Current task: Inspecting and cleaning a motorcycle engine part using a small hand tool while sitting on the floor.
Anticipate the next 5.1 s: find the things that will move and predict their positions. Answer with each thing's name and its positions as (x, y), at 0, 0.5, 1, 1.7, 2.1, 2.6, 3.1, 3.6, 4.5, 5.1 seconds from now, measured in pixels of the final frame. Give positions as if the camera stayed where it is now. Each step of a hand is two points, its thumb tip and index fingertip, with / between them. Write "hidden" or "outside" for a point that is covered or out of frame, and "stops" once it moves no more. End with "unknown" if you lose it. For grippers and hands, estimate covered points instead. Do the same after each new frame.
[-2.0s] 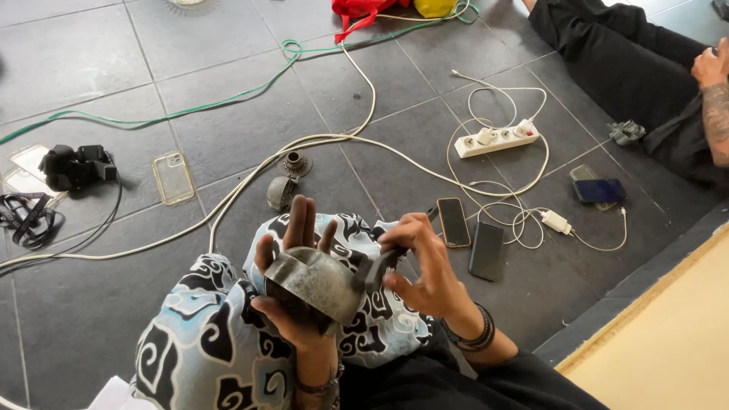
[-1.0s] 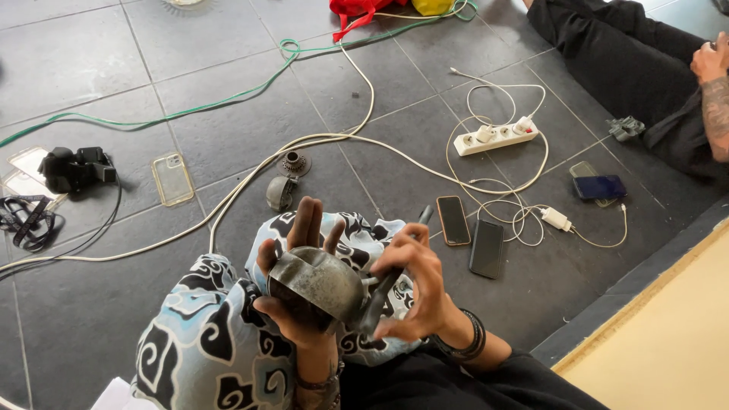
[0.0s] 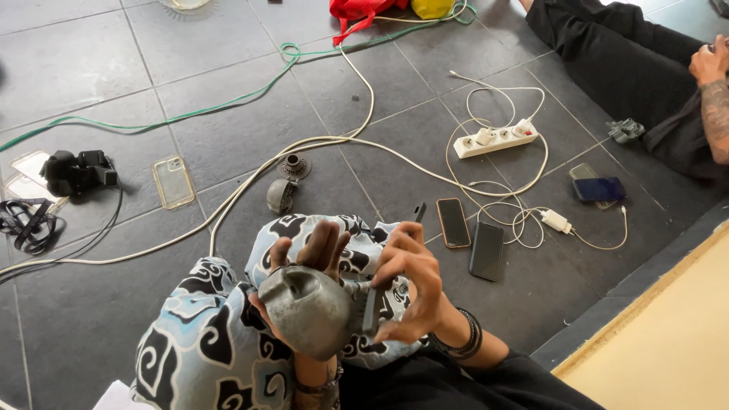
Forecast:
large gray metal engine cover: (308, 311) (308, 323) (311, 326) (312, 324) (313, 324) (314, 326) (308, 328) (307, 327) (311, 322) (323, 323)
long black cleaning brush: (391, 273) (388, 301) (387, 292) (388, 288) (386, 280) (389, 280) (385, 298) (387, 287) (388, 284) (392, 277)
left hand: (252, 296)/(285, 244) (256, 297)/(308, 266) (262, 299)/(304, 258) (262, 297)/(296, 263) (261, 299)/(294, 259) (261, 300)/(295, 264) (255, 301)/(286, 265) (255, 301)/(285, 262) (258, 299)/(292, 260) (272, 297)/(315, 261)
right hand: (380, 345)/(377, 285) (385, 388)/(373, 318) (386, 377)/(374, 310) (388, 370)/(374, 307) (387, 355)/(374, 295) (387, 357)/(376, 296) (390, 377)/(375, 316) (388, 361)/(376, 303) (389, 357)/(380, 300) (390, 351)/(385, 293)

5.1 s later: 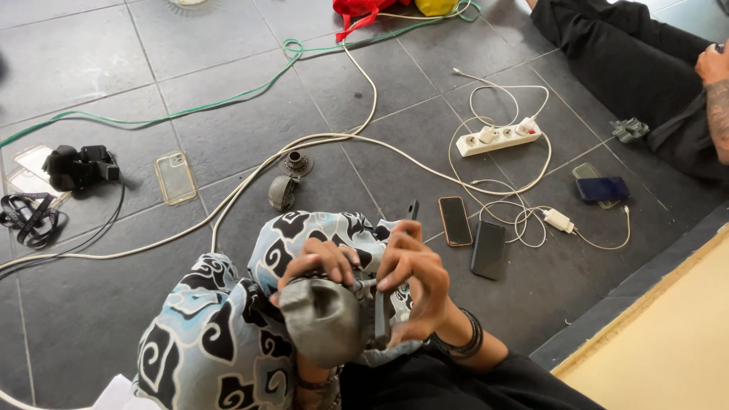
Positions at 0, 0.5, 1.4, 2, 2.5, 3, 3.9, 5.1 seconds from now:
large gray metal engine cover: (323, 321) (334, 320) (326, 319) (345, 316) (337, 319) (316, 298) (322, 292) (298, 323)
long black cleaning brush: (394, 276) (396, 265) (396, 273) (403, 259) (403, 261) (385, 187) (342, 203) (326, 239)
left hand: (272, 295)/(316, 259) (284, 297)/(333, 260) (275, 295)/(323, 261) (301, 297)/(355, 269) (290, 306)/(340, 274) (265, 285)/(308, 241) (266, 291)/(300, 229) (239, 331)/(272, 264)
right hand: (392, 350)/(386, 292) (394, 337)/(388, 281) (393, 339)/(387, 287) (401, 330)/(394, 273) (400, 337)/(393, 279) (352, 306)/(361, 244) (362, 298)/(340, 247) (364, 335)/(333, 286)

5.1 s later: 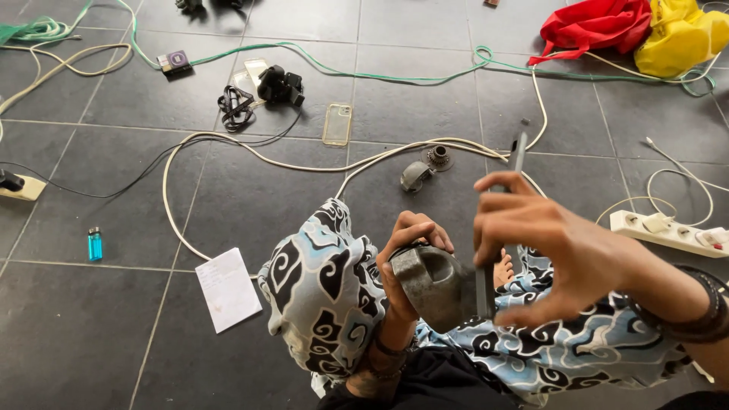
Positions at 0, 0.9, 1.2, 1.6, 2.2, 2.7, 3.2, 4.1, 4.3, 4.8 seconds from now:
large gray metal engine cover: (433, 286) (426, 283) (426, 281) (421, 280) (420, 277) (419, 277) (416, 276) (417, 280) (417, 278) (413, 274)
long black cleaning brush: (498, 231) (498, 218) (494, 244) (496, 223) (496, 237) (498, 227) (503, 205) (501, 221) (497, 232) (508, 207)
left hand: (385, 264)/(434, 228) (377, 265)/(425, 232) (377, 264)/(423, 231) (371, 264)/(417, 229) (370, 261)/(417, 229) (369, 260)/(415, 232) (363, 260)/(411, 231) (366, 261)/(414, 233) (365, 259)/(412, 233) (363, 259)/(409, 230)
right hand: (492, 329)/(480, 273) (480, 312)/(479, 259) (480, 344)/(477, 286) (477, 323)/(477, 269) (475, 341)/(478, 288) (477, 335)/(476, 277) (472, 297)/(478, 246) (471, 327)/(475, 272) (471, 340)/(475, 287) (468, 306)/(477, 255)

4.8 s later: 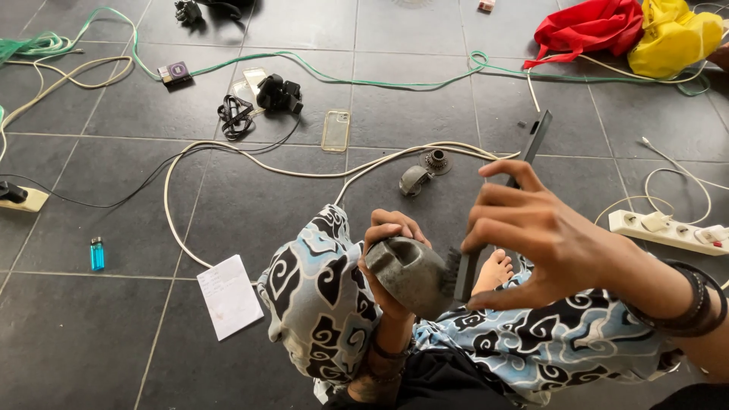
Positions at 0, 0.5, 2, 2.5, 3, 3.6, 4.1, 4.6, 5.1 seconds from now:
long black cleaning brush: (499, 210) (500, 212) (501, 208) (500, 223) (491, 239) (498, 205) (495, 226) (491, 231) (502, 203)
right hand: (463, 308)/(470, 257) (462, 311)/(472, 261) (463, 305)/(473, 256) (460, 328)/(470, 276) (459, 345)/(468, 292) (460, 300)/(470, 252) (455, 334)/(465, 280) (457, 341)/(467, 287) (459, 301)/(470, 251)

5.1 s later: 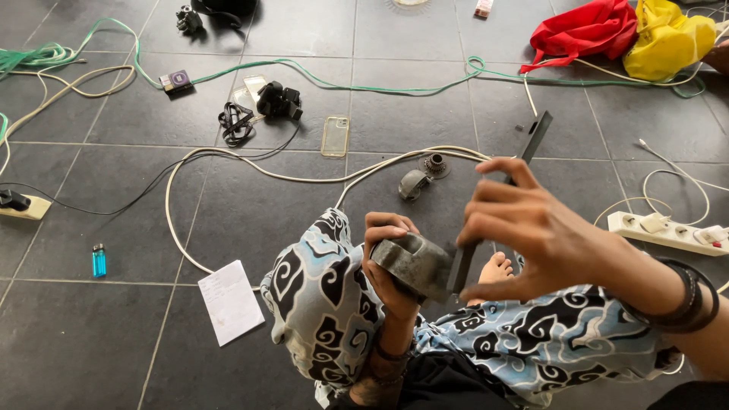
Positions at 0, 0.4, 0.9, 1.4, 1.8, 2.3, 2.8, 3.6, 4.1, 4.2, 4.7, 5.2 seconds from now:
large gray metal engine cover: (412, 266) (419, 267) (427, 269) (431, 273) (438, 268) (435, 267) (413, 258) (392, 251) (390, 255) (389, 255) (394, 255) (410, 250)
long black cleaning brush: (497, 205) (499, 200) (498, 216) (500, 221) (502, 211) (505, 204) (486, 226) (466, 234) (476, 230) (477, 228) (481, 223) (489, 212)
left hand: (369, 264)/(407, 239) (381, 266)/(417, 239) (397, 270)/(431, 241) (409, 274)/(442, 243) (425, 277)/(444, 226) (417, 277)/(439, 223) (369, 249)/(403, 208) (348, 232)/(375, 206) (345, 232)/(377, 209) (344, 233)/(377, 213) (350, 233)/(380, 204) (371, 231)/(404, 215)
right hand: (456, 302)/(465, 252) (460, 295)/(468, 246) (457, 318)/(466, 269) (460, 326)/(472, 273) (463, 316)/(470, 266) (460, 309)/(471, 257) (448, 323)/(459, 276) (433, 325)/(451, 282) (433, 314)/(452, 274) (437, 315)/(453, 273) (447, 313)/(453, 263) (453, 285)/(461, 242)

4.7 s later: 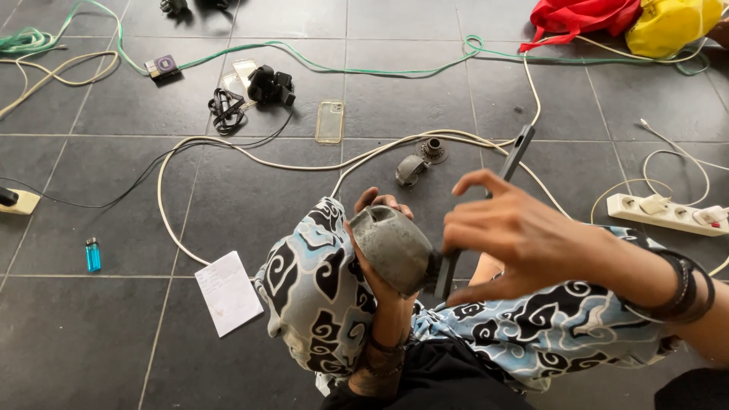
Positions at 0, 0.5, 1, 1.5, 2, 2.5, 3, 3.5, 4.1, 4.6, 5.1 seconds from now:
large gray metal engine cover: (392, 247) (408, 242) (407, 241) (415, 239) (412, 241) (405, 245) (399, 242) (409, 241) (420, 248) (419, 243) (419, 241)
long black cleaning brush: (482, 214) (490, 203) (499, 196) (483, 215) (494, 195) (488, 216) (496, 206) (499, 212) (503, 211) (505, 214) (502, 218)
left hand: (346, 225)/(377, 195) (368, 224)/(401, 207) (371, 217)/(402, 205) (387, 227)/(412, 210) (373, 236)/(394, 216) (366, 257)/(381, 225) (353, 251)/(374, 219) (371, 247)/(388, 222) (389, 256)/(405, 230) (389, 250)/(405, 227) (391, 245)/(402, 222)
right hand: (446, 307)/(453, 256) (453, 280)/(461, 235) (455, 276)/(463, 226) (457, 306)/(447, 242) (463, 268)/(461, 219) (463, 287)/(465, 231) (463, 296)/(470, 236) (452, 280)/(489, 234) (456, 283)/(493, 233) (457, 288)/(490, 237) (454, 293)/(486, 241)

